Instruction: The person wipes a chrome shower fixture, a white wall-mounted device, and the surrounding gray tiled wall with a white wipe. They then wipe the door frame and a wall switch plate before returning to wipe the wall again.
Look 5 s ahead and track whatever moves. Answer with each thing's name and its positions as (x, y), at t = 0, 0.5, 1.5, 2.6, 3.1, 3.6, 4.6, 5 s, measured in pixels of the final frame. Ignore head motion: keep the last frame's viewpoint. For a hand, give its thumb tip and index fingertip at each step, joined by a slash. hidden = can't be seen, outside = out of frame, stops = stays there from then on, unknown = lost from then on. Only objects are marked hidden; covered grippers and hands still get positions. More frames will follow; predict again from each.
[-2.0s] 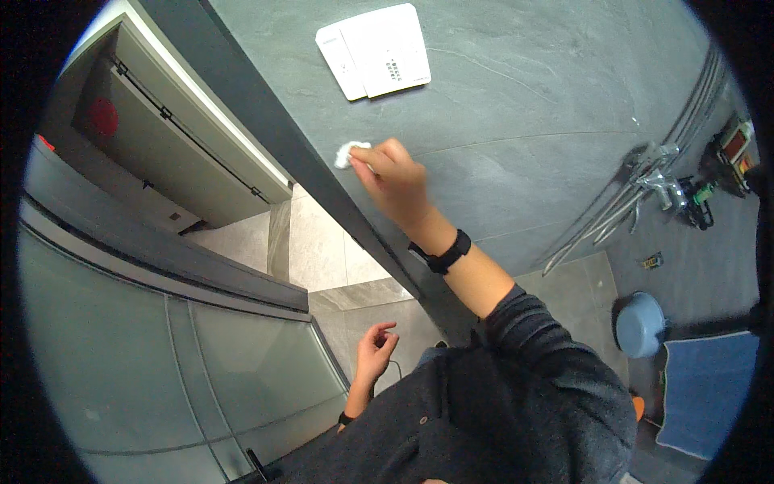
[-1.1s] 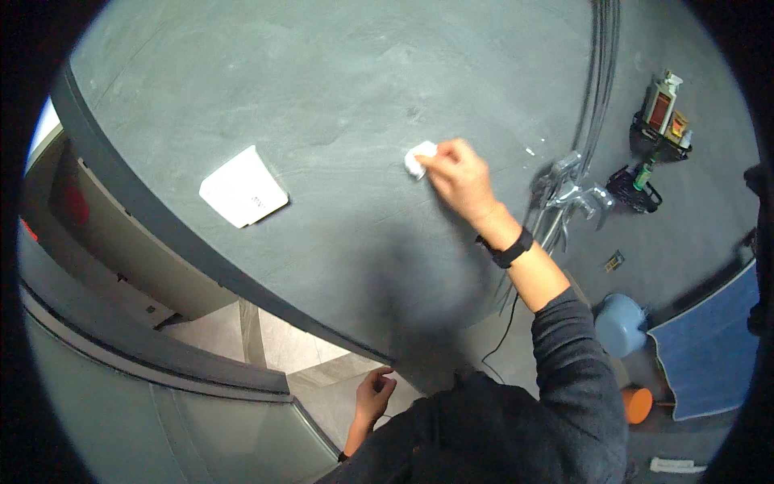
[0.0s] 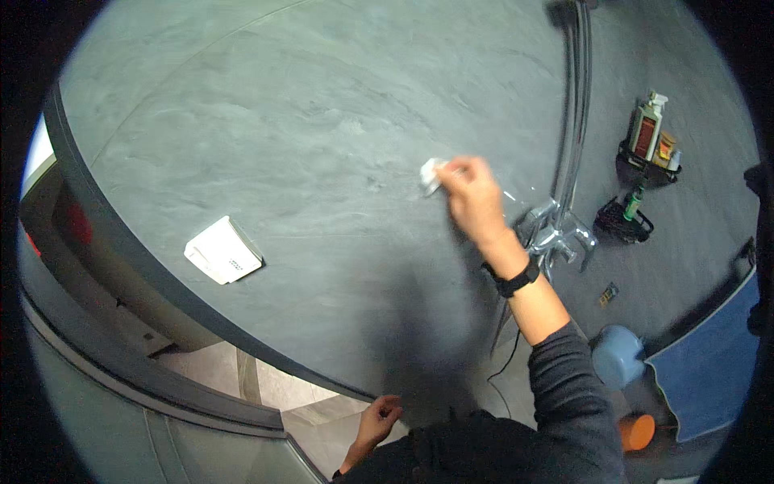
crumpled white wipe: (431, 175) (499, 160) (350, 246) outside outside (331, 87) hidden (154, 206)
left hand: (400, 410)/(396, 399) (402, 414)/(398, 404) (389, 417)/(386, 407) (394, 415)/(390, 405) (385, 420)/(381, 413) (375, 420)/(371, 412) (357, 429)/(353, 421) (358, 430)/(354, 422)
right hand: (450, 181)/(437, 168) (489, 176)/(509, 154) (376, 245)/(343, 237) (356, 18)/(336, 5) outside (366, 82)/(340, 75) unknown

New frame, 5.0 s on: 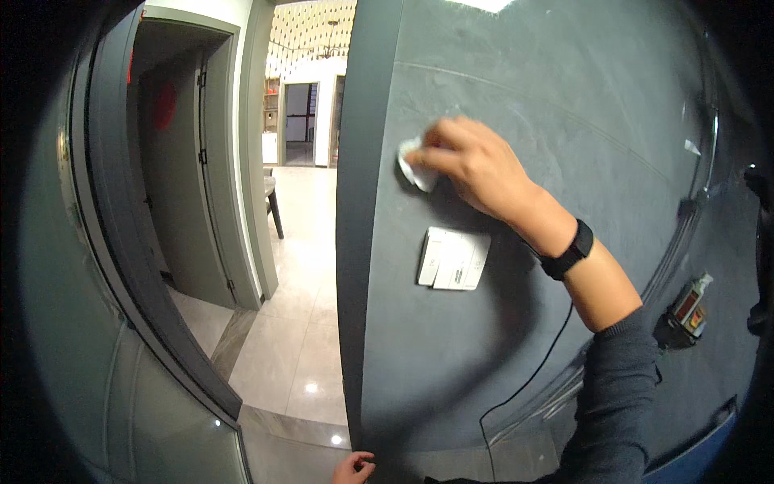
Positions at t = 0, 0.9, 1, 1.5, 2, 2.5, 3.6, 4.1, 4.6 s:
crumpled white wipe: (416, 165) (467, 307) (503, 257) (472, 316) (495, 300) (487, 288) hidden hidden hidden
left hand: (371, 465)/(369, 456) (363, 478)/(364, 468) (361, 482)/(361, 472) (364, 481)/(363, 471) (361, 481)/(359, 471) (357, 477)/(356, 467) (284, 351)/(288, 345) (295, 313)/(303, 311) (285, 252)/(291, 252)
right hand: (447, 159)/(422, 153) (481, 314)/(476, 297) (499, 271)/(500, 253) (478, 306)/(473, 297) (493, 299)/(506, 286) (486, 297)/(495, 278) (541, 348)/(559, 340) (488, 433)/(502, 442) (363, 448)/(363, 457)

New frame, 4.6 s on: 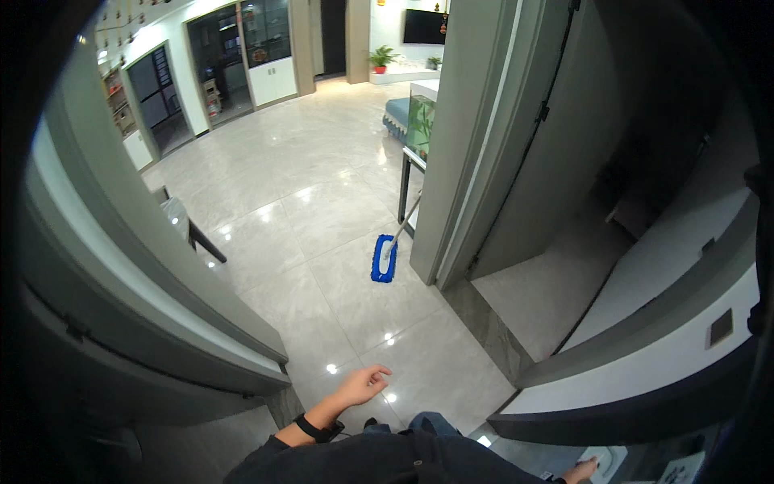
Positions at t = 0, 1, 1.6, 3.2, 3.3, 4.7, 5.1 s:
crumpled white wipe: hidden (476, 47) (461, 67) (505, 49) (507, 50) (532, 73) (508, 144)
left hand: (386, 384)/(390, 374) (353, 219)/(355, 215) (365, 173)/(370, 172) (383, 185)/(388, 185) (383, 186)/(388, 186) (392, 188)/(399, 187) (393, 191)/(399, 190)
right hand: (596, 455)/(593, 457) (479, 49)/(476, 41) (464, 69)/(463, 66) (506, 55)/(503, 44) (507, 57)/(505, 47) (529, 78)/(532, 72) (508, 147)/(510, 143)

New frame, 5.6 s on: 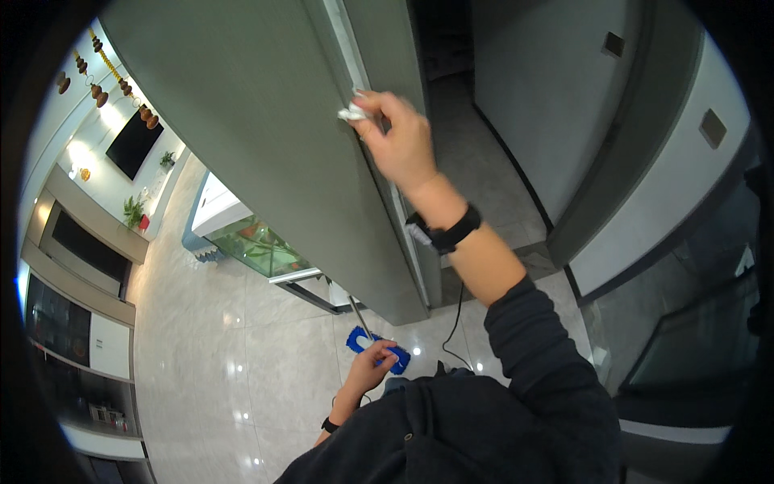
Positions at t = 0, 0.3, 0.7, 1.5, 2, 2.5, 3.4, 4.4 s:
crumpled white wipe: (354, 111) (399, 224) (409, 93) (599, 278) (638, 284) (625, 267) (735, 192) (723, 140)
left hand: (394, 359)/(393, 347) (396, 364)/(396, 351) (416, 351)/(416, 338) (472, 158)/(440, 137) (432, 120)/(401, 106) (432, 124)/(399, 105) (404, 130)/(373, 112) (401, 134)/(373, 116)
right hand: (368, 123)/(372, 110) (394, 223)/(399, 217) (413, 103)/(417, 87) (597, 274)/(599, 273) (639, 280)/(640, 280) (624, 264)/(625, 263) (732, 192)/(735, 189) (723, 145)/(722, 135)

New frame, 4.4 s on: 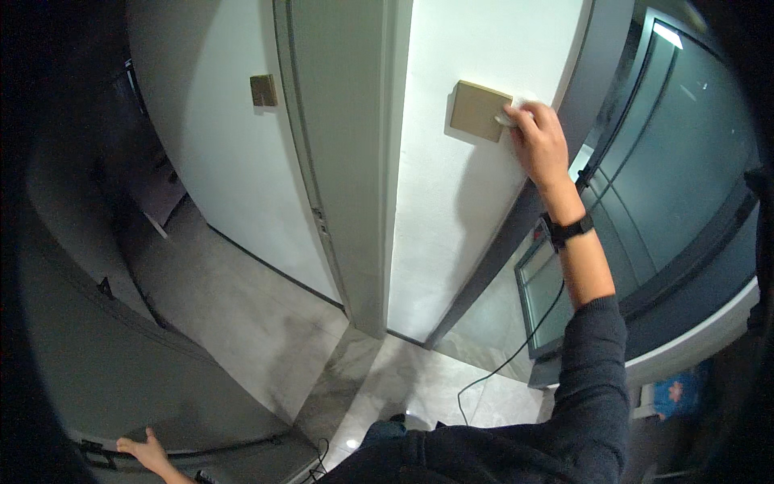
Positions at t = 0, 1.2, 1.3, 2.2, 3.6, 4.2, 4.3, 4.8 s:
crumpled white wipe: (509, 115) (514, 139) (551, 147) (584, 140) (576, 23) (561, 78) (554, 91) (535, 169)
left hand: (143, 431)/(117, 438) (212, 401)/(182, 393) (236, 404)/(208, 392) (496, 207)/(458, 164) (475, 236)/(435, 254) (503, 209)/(450, 227) (505, 208)/(452, 226) (496, 203)/(444, 221)
right hand: (511, 122)/(503, 108) (524, 150)/(517, 138) (556, 158)/(552, 146) (585, 144)/(585, 139) (582, 14)/(582, 9) (556, 81)/(565, 72) (549, 93)/(558, 84) (535, 164)/(535, 164)

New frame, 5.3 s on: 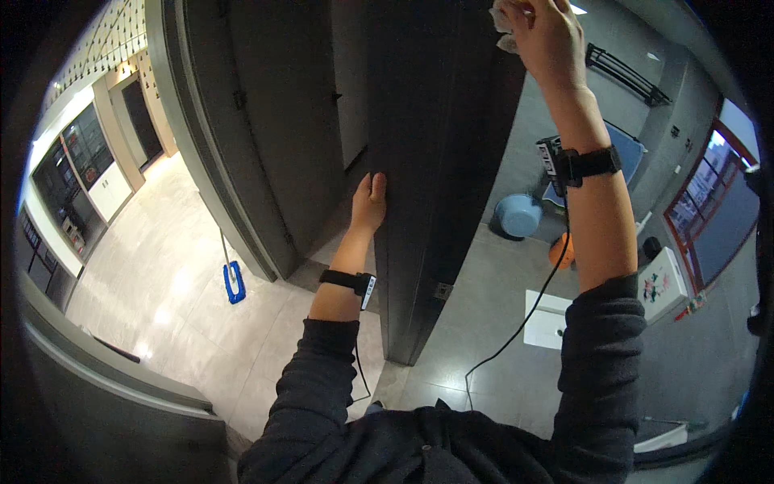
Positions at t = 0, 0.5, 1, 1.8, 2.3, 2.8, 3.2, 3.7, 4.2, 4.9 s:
crumpled white wipe: (503, 24) (503, 24) (501, 37) (500, 43) (469, 208) (491, 90) (446, 263) (527, 116) (483, 174) (483, 242)
left hand: (381, 170)/(371, 173) (381, 172)/(381, 178) (382, 171)/(376, 175) (379, 171)/(375, 174) (380, 165)/(378, 171) (375, 170)/(375, 172) (375, 167)/(371, 169) (372, 170)/(371, 175) (366, 175)/(368, 182) (348, 222)/(329, 216)
right hand: (517, 4)/outside (511, 10)/outside (506, 27)/(509, 11) (504, 35)/(508, 20) (475, 192)/(467, 181) (499, 88)/(494, 73) (451, 264)/(448, 259) (521, 122)/(532, 101) (475, 181)/(500, 159) (482, 246)/(477, 235)

